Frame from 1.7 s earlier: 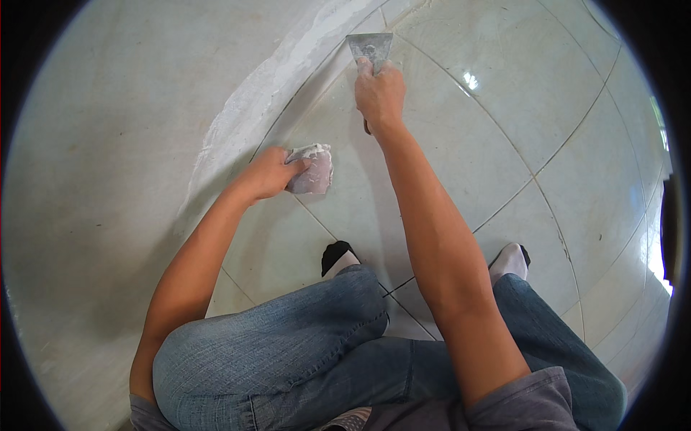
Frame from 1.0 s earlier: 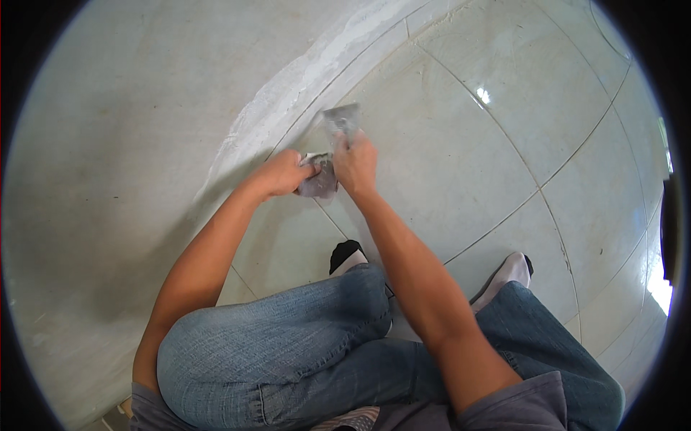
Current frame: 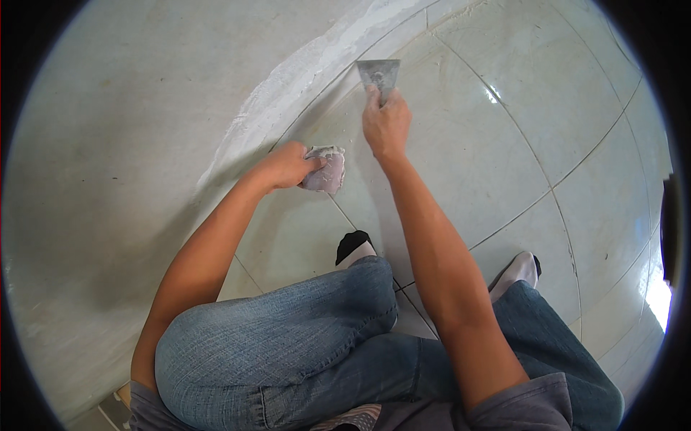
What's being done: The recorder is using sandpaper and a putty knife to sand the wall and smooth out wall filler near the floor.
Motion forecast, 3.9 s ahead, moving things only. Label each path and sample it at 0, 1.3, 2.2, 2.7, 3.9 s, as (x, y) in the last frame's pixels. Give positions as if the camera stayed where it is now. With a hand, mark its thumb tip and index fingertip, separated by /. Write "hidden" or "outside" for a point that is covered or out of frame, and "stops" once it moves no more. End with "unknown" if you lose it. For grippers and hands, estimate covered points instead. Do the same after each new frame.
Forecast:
metal putty knife: (379, 81) (356, 99) (426, 48) (396, 59) (416, 90)
folded piece of sandpaper: (324, 169) (321, 167) (321, 142) (323, 74) (401, 121)
left hand: (321, 162)/(308, 171) (322, 161)/(311, 173) (317, 139)/(307, 152) (304, 83)/(291, 93) (396, 103)/(407, 114)
right hand: (368, 89)/(374, 104) (348, 112)/(355, 124) (415, 55)/(412, 68) (376, 67)/(378, 83) (415, 104)/(402, 96)

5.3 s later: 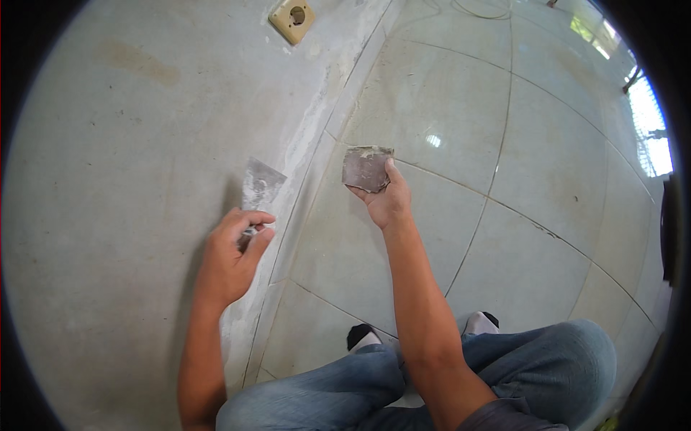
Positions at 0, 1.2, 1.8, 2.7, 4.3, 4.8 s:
metal putty knife: (259, 194) (254, 262) (241, 244) (233, 283) stops
folded piece of sandpaper: (367, 169) (321, 55) (290, 163) (356, 57) (326, 119) (311, 133)
left hand: (270, 230)/(269, 222) (255, 310)/(257, 293) (246, 294)/(248, 278) (241, 333)/(240, 314) (239, 327)/(244, 298) (235, 329)/(239, 301)
right hand: (390, 160)/(376, 156) (311, 75)/(312, 56) (289, 174)/(291, 148) (353, 67)/(355, 55) (312, 145)/(317, 126) (302, 155)/(309, 134)

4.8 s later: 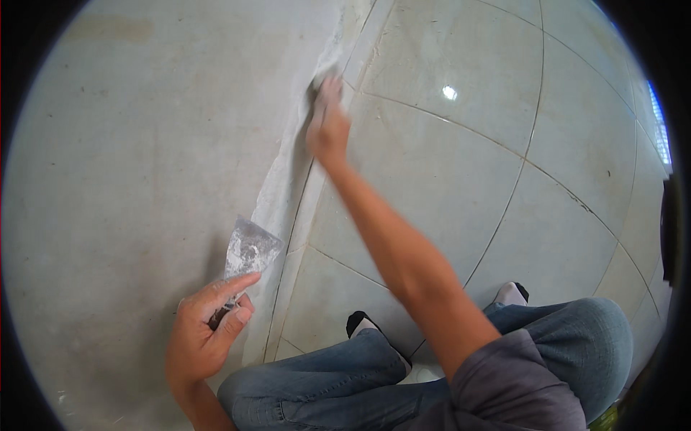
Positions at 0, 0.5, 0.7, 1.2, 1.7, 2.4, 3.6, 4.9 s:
metal putty knife: (248, 256) (241, 259) (251, 253) (244, 255) (245, 257) (246, 269) (249, 260) (256, 272)
folded piece of sandpaper: (327, 82) (323, 92) (303, 141) (278, 162) (276, 150) (333, 40) (209, 22) outside
left hand: (248, 313)/(251, 279) (247, 315)/(247, 280) (249, 313)/(251, 277) (246, 313)/(247, 278) (249, 318)/(248, 280) (256, 317)/(251, 283) (258, 321)/(255, 283) (261, 324)/(264, 290)
right hand: (318, 105)/(325, 82) (318, 112)/(326, 91) (302, 148)/(310, 122) (281, 175)/(283, 142) (283, 162)/(282, 131) (321, 63)/(329, 41) (243, 60)/(211, 21) outside

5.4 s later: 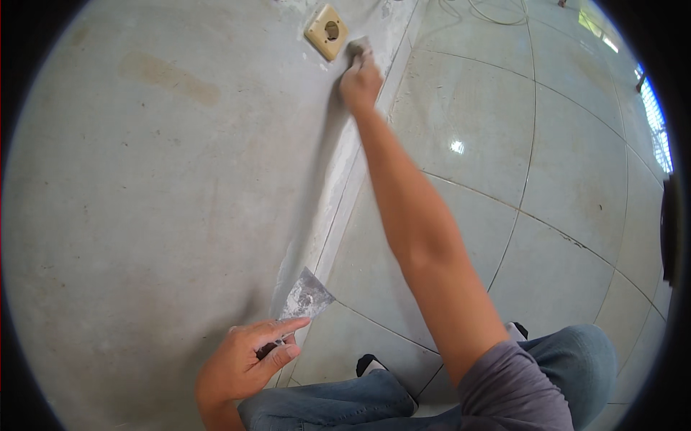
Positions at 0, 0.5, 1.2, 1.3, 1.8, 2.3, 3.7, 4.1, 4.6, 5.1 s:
metal putty knife: (302, 303) (303, 300) (303, 304) (297, 303) (311, 298) (316, 292) (268, 179) (224, 160) (181, 200) (126, 211)
folded piece of sandpaper: (360, 51) (329, 119) (390, 85) (384, 105) (380, 113) (369, 93) (314, 126) (285, 116) (246, 103) (222, 44)
left hand: (301, 348)/(305, 319) (302, 347)/(306, 320) (300, 351)/(302, 323) (298, 351)/(299, 321) (302, 344)/(313, 317) (310, 343)/(319, 314) (264, 210)/(256, 178) (223, 204)/(212, 176) (185, 248)/(170, 218) (142, 265)/(116, 235)
right hand: (357, 67)/(359, 54) (337, 141)/(336, 112) (384, 93)/(386, 89) (379, 110)/(382, 105) (375, 119)/(380, 106) (368, 101)/(373, 83) (320, 147)/(321, 117) (303, 151)/(295, 113) (272, 151)/(249, 107) (254, 98)/(231, 50)

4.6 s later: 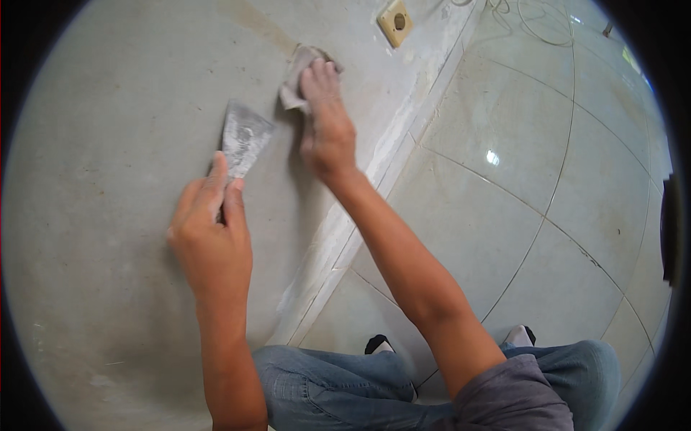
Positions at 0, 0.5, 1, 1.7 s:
metal putty knife: (243, 145) (192, 144) (191, 137) (210, 128)
folded piece of sandpaper: (309, 77) (293, 22) (225, 1) (341, 99)
left hand: (238, 188)/(229, 160) (195, 194)/(177, 163) (194, 187)/(174, 155) (206, 172)/(188, 140)
right hand: (326, 122)/(312, 80) (317, 73)/(301, 28) (274, 43)/(230, 7) (355, 114)/(331, 79)

